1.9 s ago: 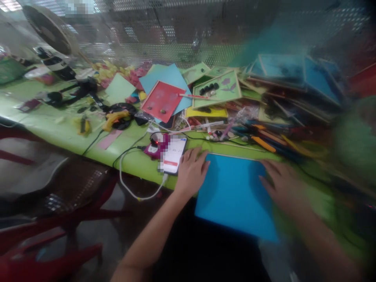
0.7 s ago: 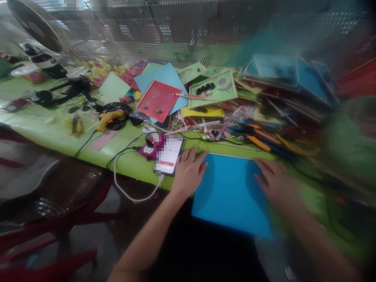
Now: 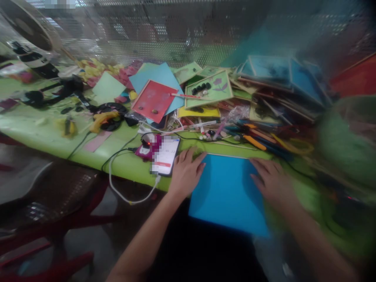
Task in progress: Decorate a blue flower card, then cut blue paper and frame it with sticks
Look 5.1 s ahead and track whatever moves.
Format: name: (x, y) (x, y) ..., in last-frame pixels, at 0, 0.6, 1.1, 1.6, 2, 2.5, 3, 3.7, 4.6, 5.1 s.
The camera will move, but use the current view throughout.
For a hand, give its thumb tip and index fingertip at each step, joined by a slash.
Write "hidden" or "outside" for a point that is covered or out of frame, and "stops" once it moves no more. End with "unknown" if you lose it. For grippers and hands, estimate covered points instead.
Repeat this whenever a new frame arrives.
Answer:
left hand: (202, 162)/(205, 152) (202, 162)/(203, 152) (202, 162)/(204, 151) (201, 161)/(202, 151) (202, 161)/(203, 153) (207, 168)/(211, 156) (213, 191)/(218, 176) (216, 200)/(213, 179) (205, 168)/(206, 162) (203, 165)/(204, 160)
right hand: (253, 174)/(249, 157) (252, 174)/(249, 157) (253, 173)/(251, 157) (253, 173)/(250, 157) (253, 173)/(249, 156) (256, 172)/(253, 156) (265, 170)/(262, 154) (271, 170)/(270, 155) (250, 186)/(242, 172) (249, 188)/(242, 174)

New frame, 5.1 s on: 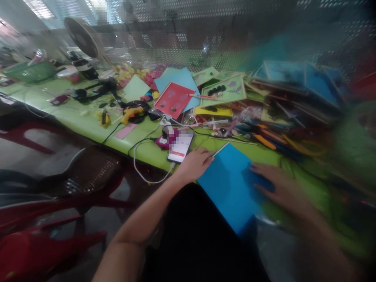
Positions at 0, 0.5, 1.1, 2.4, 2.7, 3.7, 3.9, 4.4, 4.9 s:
thin wooden stick: (238, 141) (238, 141) (238, 141) (230, 139) (229, 138) (230, 140) (231, 140) (236, 146) (235, 147)
left hand: (213, 157)/(215, 153) (209, 157)/(212, 155) (210, 150)/(213, 142) (207, 140)/(211, 139) (205, 140)/(210, 138) (207, 139)/(213, 133) (207, 139)/(213, 134) (207, 141)/(211, 137) (211, 142)/(215, 141)
right hand: (256, 183)/(250, 170) (256, 172)/(240, 162) (254, 164)/(238, 154) (249, 143)/(247, 145) (249, 145)/(247, 148) (256, 147)/(251, 147) (257, 147)/(252, 148) (256, 151)/(256, 154) (255, 153)/(255, 155)

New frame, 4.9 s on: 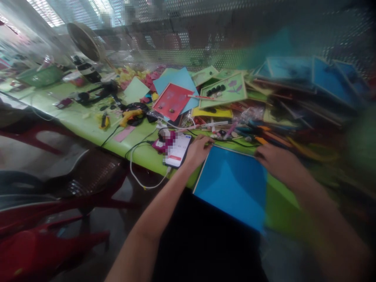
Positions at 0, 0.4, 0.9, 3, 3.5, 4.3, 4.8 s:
blue paper sheet with stick edging: (233, 185) (233, 185) (233, 185) (233, 185) (233, 184) (227, 184) (223, 183)
dark blue hot glue gun: hidden hidden hidden outside (359, 193) (258, 158) (239, 151)
left hand: (210, 145)/(213, 144) (210, 146)/(213, 144) (211, 146)/(214, 146) (211, 158)/(214, 154) (208, 163)/(215, 156) (211, 164)/(216, 156) (211, 165)/(216, 157)
right hand: (257, 156)/(256, 159) (267, 150)/(265, 152) (262, 157)/(259, 159) outside (345, 214)/(338, 201) (247, 167)/(249, 166) (229, 157)/(233, 161)

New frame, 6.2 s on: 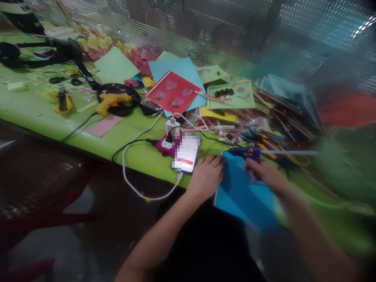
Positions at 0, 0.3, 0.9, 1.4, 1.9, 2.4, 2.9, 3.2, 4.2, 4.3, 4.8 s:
dark blue hot glue gun: (250, 156) (250, 156) (251, 157) (250, 156) (251, 156) (253, 158) (257, 158) (263, 161) stops
right hand: (244, 158)/(246, 168) (245, 158)/(247, 168) (246, 159)/(250, 170) (244, 159)/(248, 169) (245, 158)/(249, 169) (249, 160)/(252, 172) (253, 160)/(252, 171) (257, 163)/(259, 176) (259, 162)/(254, 172) (257, 162)/(253, 173) (257, 163)/(258, 176)

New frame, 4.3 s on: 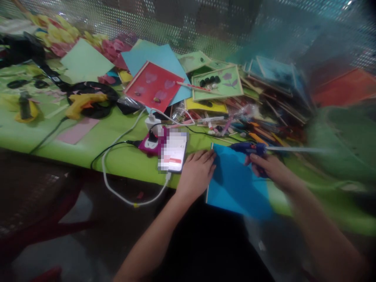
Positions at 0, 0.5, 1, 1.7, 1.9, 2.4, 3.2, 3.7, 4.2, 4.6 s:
dark blue hot glue gun: (252, 151) (253, 152) (256, 152) (259, 152) (256, 152) (260, 153) (266, 154) (265, 154) (260, 152) (269, 155)
right hand: (248, 154)/(246, 164) (248, 154)/(250, 167) (251, 154)/(253, 169) (255, 155)/(257, 170) (252, 153)/(254, 169) (256, 155)/(257, 170) (263, 155)/(258, 168) (261, 156)/(260, 170) (256, 155)/(257, 169) (265, 157)/(265, 171)

